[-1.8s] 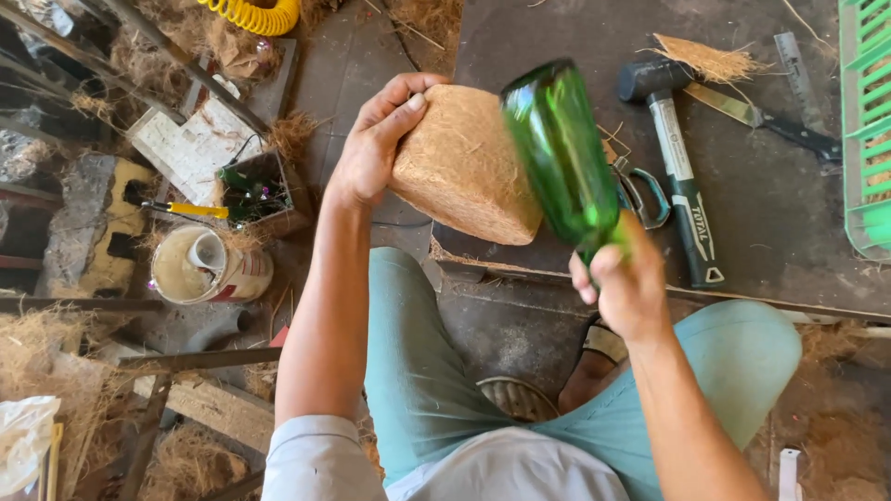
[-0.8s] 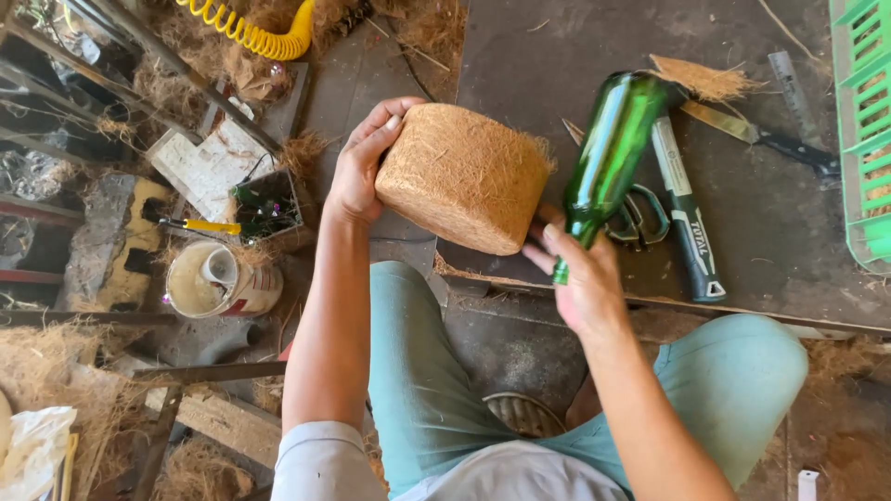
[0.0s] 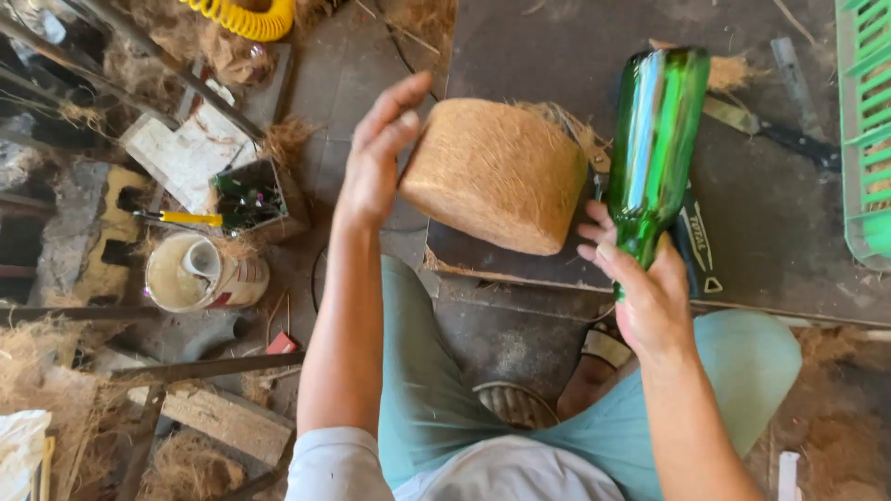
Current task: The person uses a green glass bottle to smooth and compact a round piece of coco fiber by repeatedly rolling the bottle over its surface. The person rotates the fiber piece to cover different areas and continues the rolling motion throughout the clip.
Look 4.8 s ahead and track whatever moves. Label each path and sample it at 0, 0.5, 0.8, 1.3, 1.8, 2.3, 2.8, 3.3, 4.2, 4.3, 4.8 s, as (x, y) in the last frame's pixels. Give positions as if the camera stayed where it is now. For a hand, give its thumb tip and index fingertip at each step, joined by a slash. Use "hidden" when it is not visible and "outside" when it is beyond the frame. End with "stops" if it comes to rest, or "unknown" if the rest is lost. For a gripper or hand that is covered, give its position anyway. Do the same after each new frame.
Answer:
green glass bottle: (654, 156) (521, 214) (538, 182) (552, 188) (561, 192) (565, 171) (594, 171) (588, 190) (705, 190) (686, 185) (565, 202)
round coco fiber pot: (493, 175) (471, 175) (451, 188) (454, 191) (460, 181) (473, 171) (470, 165) (459, 160) (500, 172) (495, 172) (485, 180)
left hand: (415, 124)/(425, 80) (447, 122)/(459, 112) (437, 106)/(464, 110) (445, 107)/(465, 120) (443, 108)/(451, 123) (439, 104)/(449, 117) (415, 103)/(429, 109) (398, 102)/(415, 99) (436, 117)/(461, 100) (421, 96)/(439, 66) (476, 116)/(484, 105)
right hand: (605, 245)/(607, 208) (570, 280)/(598, 211) (596, 268)/(618, 210) (614, 271)/(607, 261) (624, 245)/(616, 291) (619, 241)/(593, 255) (620, 260)/(586, 255) (626, 263)/(571, 281) (588, 260)/(580, 247) (574, 262)/(568, 233) (612, 268)/(611, 226)

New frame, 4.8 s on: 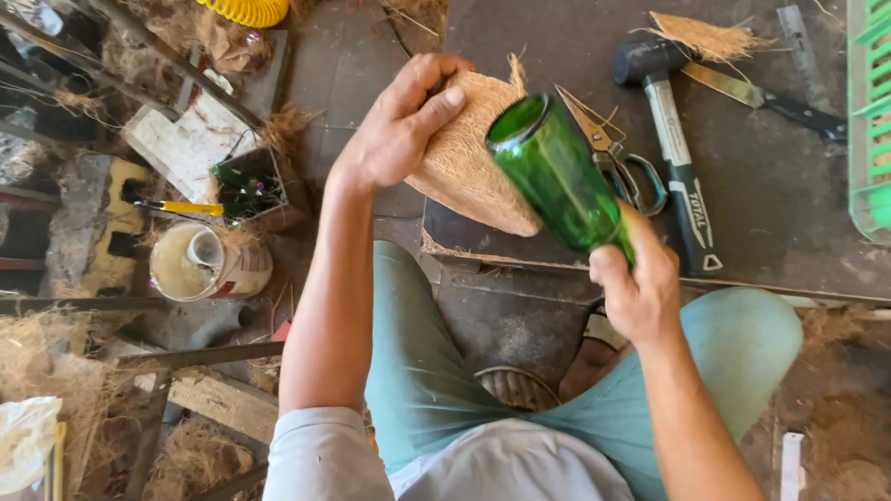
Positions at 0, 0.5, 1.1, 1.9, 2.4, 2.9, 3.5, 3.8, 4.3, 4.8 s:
green glass bottle: (557, 178) (631, 152) (685, 114) (621, 101) (551, 132) (621, 95) (606, 133) (608, 125) (528, 142) (541, 127)
round coco fiber pot: (473, 156) (501, 163) (508, 165) (504, 145) (496, 142) (510, 137) (506, 144) (504, 144) (498, 161) (486, 163)
left hand: (461, 89)/(471, 78) (466, 82)/(468, 65) (458, 133)/(456, 121) (467, 116)/(473, 98) (480, 96)/(486, 77) (471, 109)/(476, 85) (468, 122)/(469, 92) (468, 126)/(466, 94) (449, 137)/(457, 95) (434, 155)/(448, 112)
right hand: (604, 243)/(604, 202) (580, 251)/(588, 236) (627, 176)/(618, 152) (543, 204)/(630, 158) (545, 223)/(590, 185) (617, 184)/(597, 144) (573, 236)/(628, 173) (613, 216)/(626, 166) (573, 249)/(605, 145) (593, 226)/(619, 139)

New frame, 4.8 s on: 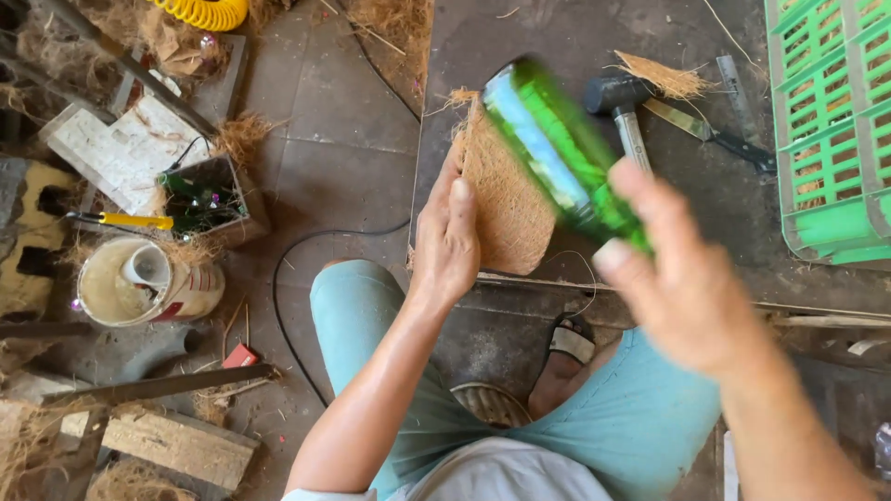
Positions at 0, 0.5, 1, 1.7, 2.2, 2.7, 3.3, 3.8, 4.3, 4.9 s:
green glass bottle: (560, 156) (574, 128) (567, 145) (623, 104) (574, 101) (649, 78) (621, 143) (574, 105) (549, 120) (574, 123)
round coco fiber pot: (505, 188) (501, 195) (502, 203) (515, 175) (512, 163) (522, 152) (540, 119) (540, 112) (532, 93) (539, 75)
left hand: (462, 180)/(462, 136) (473, 197)/(452, 146) (473, 218)/(455, 163) (476, 159)/(469, 121) (413, 123)/(449, 86) (514, 131)/(493, 68) (522, 47)/(486, 18) (520, 31)/outside (518, 8)/outside outside
right hand: (613, 252)/(631, 171) (656, 181)/(638, 148) (645, 202)/(639, 144) (735, 179)/(702, 131) (613, 198)/(634, 83) (686, 170)/(677, 97) (644, 198)/(581, 213) (561, 209)/(606, 144) (564, 218)/(623, 138) (577, 226)/(642, 161)

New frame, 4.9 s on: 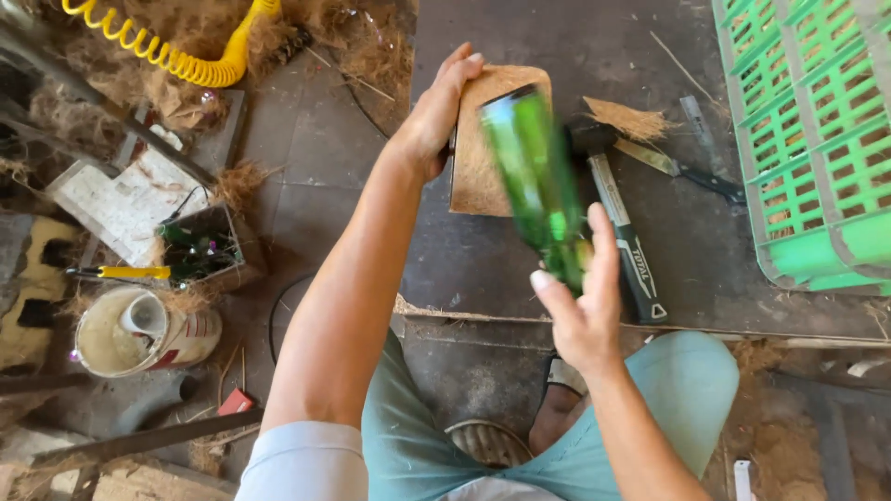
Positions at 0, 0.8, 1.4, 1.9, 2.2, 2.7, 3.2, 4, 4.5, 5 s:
green glass bottle: (533, 181) (591, 183) (530, 312) (542, 260) (539, 259) (535, 241) (611, 153) (612, 193) (525, 203) (532, 198)
round coco fiber pot: (497, 141) (504, 157) (502, 231) (502, 231) (495, 228) (498, 248) (504, 253) (496, 238) (477, 250) (461, 267)
left hand: (477, 61)/(473, 46) (482, 102)/(443, 70) (404, 279)/(392, 219) (530, 299)/(424, 229) (545, 293)/(464, 254) (542, 319)/(463, 290) (565, 333)/(466, 273) (545, 296)/(462, 191) (516, 297)/(401, 223) (491, 321)/(382, 262)
right hand: (543, 276)/(599, 213) (612, 252)/(575, 246) (585, 362)/(582, 274) (630, 257)/(594, 214) (601, 302)/(589, 225) (621, 227)/(611, 221) (674, 231)/(659, 214) (621, 290)/(658, 207) (591, 231)/(606, 276) (595, 212)/(557, 266)

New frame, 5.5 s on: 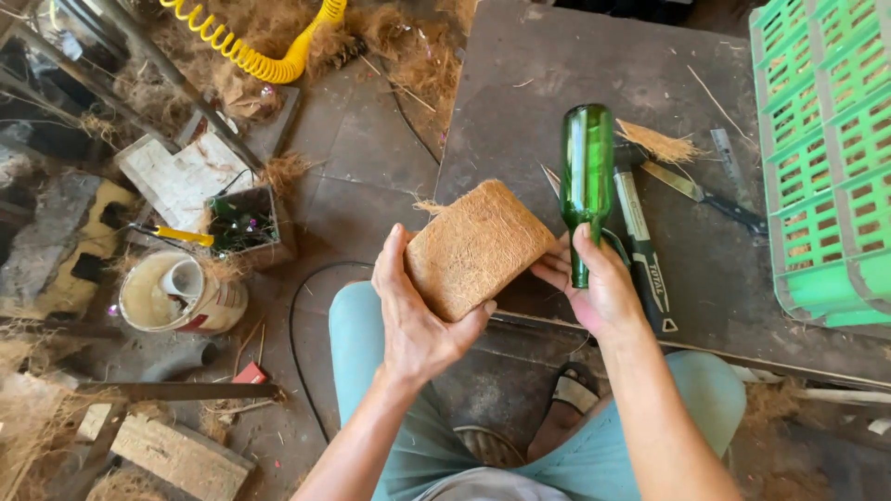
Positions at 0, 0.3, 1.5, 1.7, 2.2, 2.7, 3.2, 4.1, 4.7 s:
green glass bottle: (586, 178) (647, 112) (510, 223) (549, 190) (546, 186) (524, 192) (528, 191) (571, 198) (633, 137)
round coco fiber pot: (477, 250) (508, 218) (494, 237) (491, 240) (487, 244) (477, 250) (473, 257) (487, 256) (512, 235)
left hand: (489, 309)/(396, 230) (513, 290)/(423, 221) (522, 291)/(441, 221) (513, 296)/(431, 230) (515, 311)/(410, 221) (503, 305)/(413, 232) (493, 314)/(405, 244) (507, 304)/(450, 213) (516, 304)/(442, 233)
right hand: (579, 224)/(561, 240) (612, 189)/(608, 183) (544, 306)/(590, 268) (623, 220)/(622, 308) (605, 235)/(628, 270) (590, 237)/(597, 269) (586, 244)/(586, 232) (555, 255)/(543, 246) (595, 221)/(601, 195)

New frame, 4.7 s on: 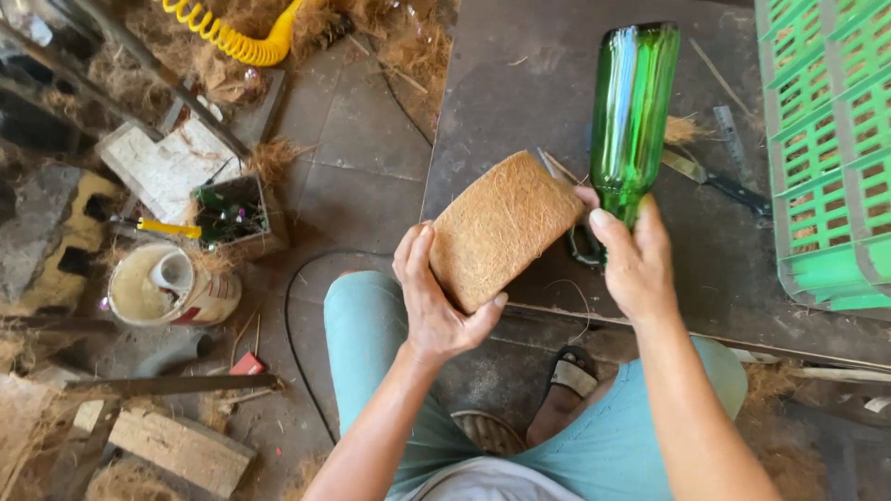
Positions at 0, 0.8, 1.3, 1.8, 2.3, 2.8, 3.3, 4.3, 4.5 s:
green glass bottle: (631, 122) (514, 198) (570, 163) (556, 191) (637, 143) (629, 107) (546, 175) (550, 189) (538, 187)
round coco fiber pot: (503, 230) (495, 226) (493, 234) (499, 237) (491, 233) (509, 223) (493, 232) (477, 253) (469, 258)
left hand: (508, 302)/(428, 230) (516, 275)/(435, 207) (497, 301)/(418, 230) (514, 296)/(440, 208) (501, 296)/(411, 222) (531, 300)/(445, 226) (518, 287)/(421, 214) (482, 327)/(393, 239) (474, 335)/(384, 248)
right hand: (590, 212)/(596, 184) (566, 285)/(593, 224) (643, 197)/(603, 236) (600, 215)/(576, 247) (611, 208)/(591, 209) (609, 205)/(618, 181) (630, 233)/(624, 276) (610, 249)/(611, 242) (603, 250)/(595, 242)

